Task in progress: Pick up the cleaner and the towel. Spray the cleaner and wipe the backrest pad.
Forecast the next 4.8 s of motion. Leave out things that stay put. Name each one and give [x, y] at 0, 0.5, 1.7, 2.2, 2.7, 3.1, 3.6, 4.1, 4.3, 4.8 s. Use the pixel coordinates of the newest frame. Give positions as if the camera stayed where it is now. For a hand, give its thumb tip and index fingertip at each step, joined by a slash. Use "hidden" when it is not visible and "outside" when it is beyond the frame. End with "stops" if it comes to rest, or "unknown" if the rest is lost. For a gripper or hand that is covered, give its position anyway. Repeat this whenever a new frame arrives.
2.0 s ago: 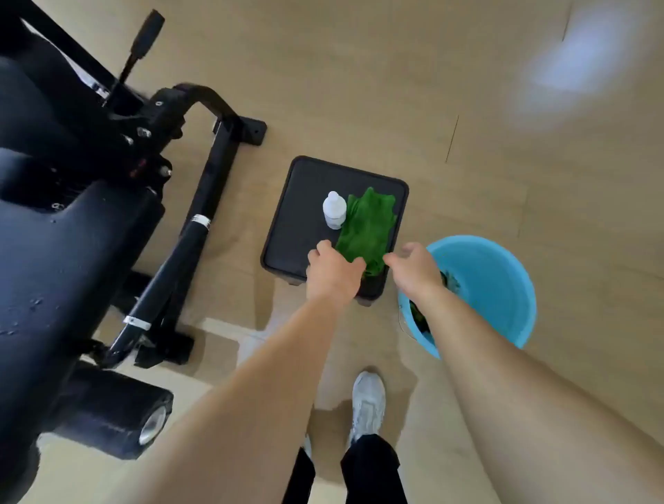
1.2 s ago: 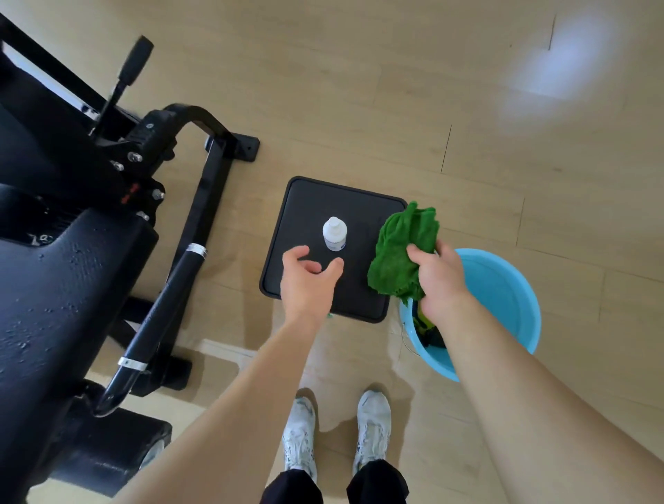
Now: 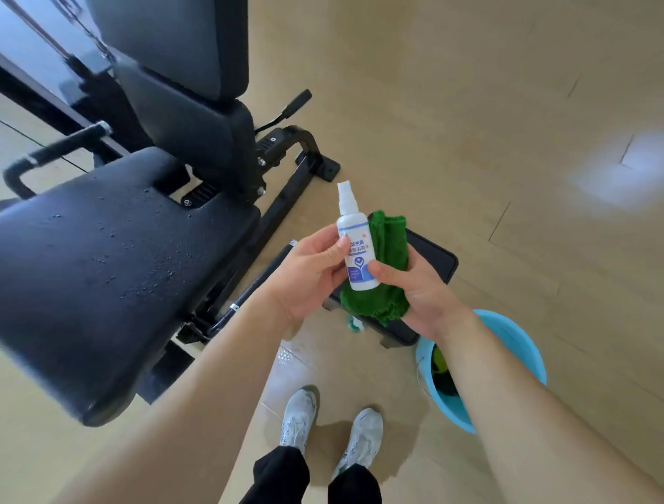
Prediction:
white spray bottle: [356, 240] [288, 225] outside outside outside outside outside outside outside outside
green towel: [384, 266] [335, 267] outside outside outside outside outside outside outside outside
left hand: [346, 241]/[363, 233] [301, 217]/[287, 207] outside outside outside outside outside outside outside outside
right hand: [367, 265]/[366, 244] [301, 264]/[304, 230] outside outside outside outside outside outside outside outside

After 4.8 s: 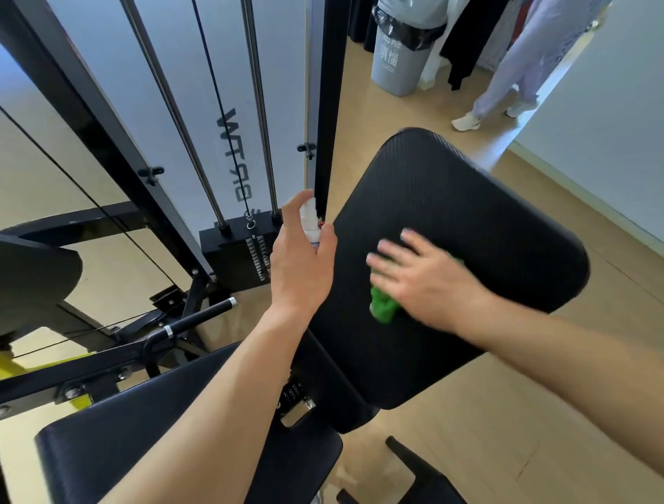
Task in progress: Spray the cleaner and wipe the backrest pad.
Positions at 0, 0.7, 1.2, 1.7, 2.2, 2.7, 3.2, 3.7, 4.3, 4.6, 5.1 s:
white spray bottle: [311, 231] [378, 180] [414, 124] [346, 118] [345, 129] [415, 151] [476, 170] [440, 156] [466, 193] [463, 204] [510, 330]
green towel: [387, 296] [478, 153] [508, 135] [375, 133] [391, 121] [517, 204] [611, 183] [456, 171] [519, 231] [478, 186] [521, 400]
left hand: [323, 223]/[310, 192] [384, 179]/[389, 143] [409, 140]/[430, 114] [359, 124]/[366, 85] [356, 134]/[363, 96] [423, 157]/[439, 121] [475, 178]/[504, 148] [451, 163]/[473, 115] [476, 199]/[496, 152] [473, 209]/[496, 164] [523, 326]/[538, 287]
right hand: [404, 282]/[400, 275] [488, 171]/[483, 126] [516, 115]/[521, 104] [380, 130]/[363, 131] [392, 125]/[373, 114] [516, 215]/[505, 173] [612, 165]/[611, 135] [460, 177]/[436, 147] [533, 247]/[507, 206] [479, 197]/[456, 167] [512, 401]/[554, 354]

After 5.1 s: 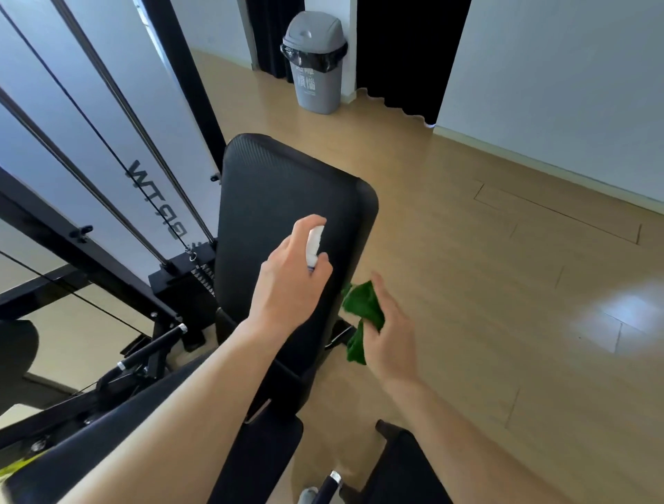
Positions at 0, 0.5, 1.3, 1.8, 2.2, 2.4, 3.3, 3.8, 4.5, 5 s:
white spray bottle: [312, 258] [333, 269] [325, 288] [280, 289] [271, 279] [267, 283] [285, 315] [292, 309] [257, 325] [244, 344]
green towel: [362, 315] [395, 282] [401, 254] [334, 253] [340, 183] [325, 256] [353, 267] [339, 211] [289, 235] [288, 250]
left hand: [321, 252]/[320, 220] [333, 265]/[338, 236] [322, 282]/[328, 262] [287, 280]/[268, 258] [279, 270]/[268, 265] [270, 274]/[269, 290] [280, 258]/[295, 300] [286, 258]/[300, 297] [238, 275]/[263, 310] [224, 298]/[248, 330]
right hand: [363, 319]/[371, 270] [410, 265]/[423, 256] [414, 246]/[420, 223] [328, 269]/[364, 239] [342, 198]/[369, 163] [329, 268]/[328, 240] [364, 268]/[366, 235] [349, 212]/[349, 175] [296, 234]/[289, 208] [298, 248]/[285, 235]

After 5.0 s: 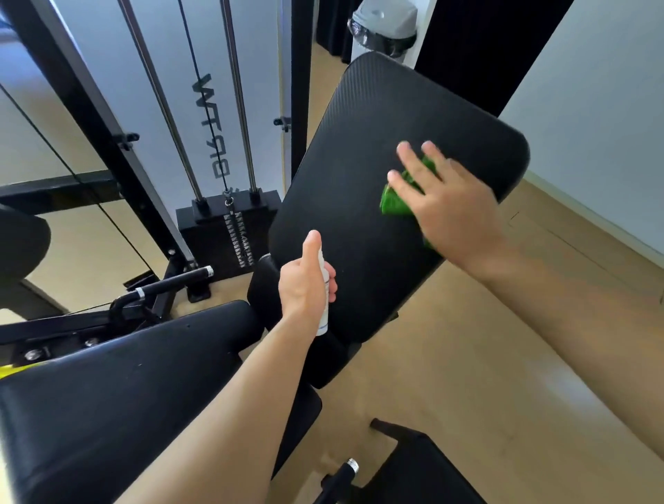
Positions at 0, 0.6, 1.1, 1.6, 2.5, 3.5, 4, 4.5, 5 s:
white spray bottle: [324, 291] [323, 312] [302, 289] [272, 273] [270, 289] [283, 308] [314, 336] [321, 337] [328, 337]
green towel: [407, 194] [386, 262] [346, 144] [328, 293] [307, 161] [333, 309] [353, 329] [380, 223] [379, 238]
left hand: [313, 234]/[332, 276] [305, 261]/[329, 296] [296, 249]/[308, 275] [258, 229]/[276, 260] [263, 254]/[275, 278] [265, 269]/[285, 296] [301, 288]/[318, 326] [341, 309]/[352, 347] [313, 310]/[336, 344]
right hand: [427, 193]/[405, 178] [399, 280]/[381, 267] [365, 147]/[355, 139] [344, 295]/[340, 297] [329, 165]/[312, 159] [354, 313]/[349, 314] [362, 334]/[357, 336] [394, 240]/[381, 228] [395, 252]/[383, 247]

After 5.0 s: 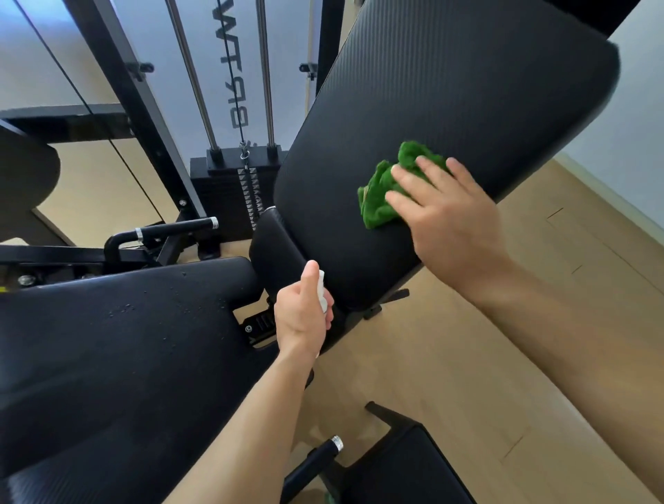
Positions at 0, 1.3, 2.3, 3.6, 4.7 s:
white spray bottle: [323, 297] [410, 315] hidden [318, 340] [275, 327]
green towel: [397, 185] [512, 165] [386, 351] [368, 319] [273, 256]
left hand: [309, 263]/[331, 307] [414, 270]/[409, 318] [382, 293]/[367, 338] [319, 299]/[324, 340] [250, 284]/[277, 312]
right hand: [415, 202]/[401, 198] [492, 193]/[541, 162] [379, 369]/[422, 338] [349, 320]/[353, 315] [289, 253]/[293, 251]

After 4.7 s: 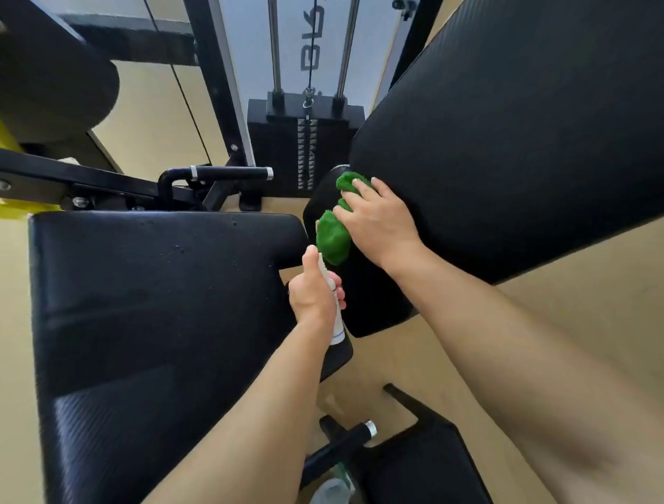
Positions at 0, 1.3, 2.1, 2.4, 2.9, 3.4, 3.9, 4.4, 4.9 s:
white spray bottle: [334, 301] [329, 279] [326, 234] [322, 232] [322, 232] [359, 120] outside outside outside
green towel: [338, 221] [383, 321] [331, 152] [361, 244] [344, 211] outside outside outside outside
left hand: [312, 249]/[339, 285] [307, 228]/[336, 264] [301, 185]/[328, 214] [293, 187]/[324, 214] [291, 182]/[322, 210] [361, 46]/[376, 100] outside outside outside
right hand: [359, 221]/[360, 220] [418, 338]/[400, 301] [345, 151]/[337, 142] [369, 256]/[367, 230] [350, 225]/[356, 209] outside outside outside outside/[479, 1]

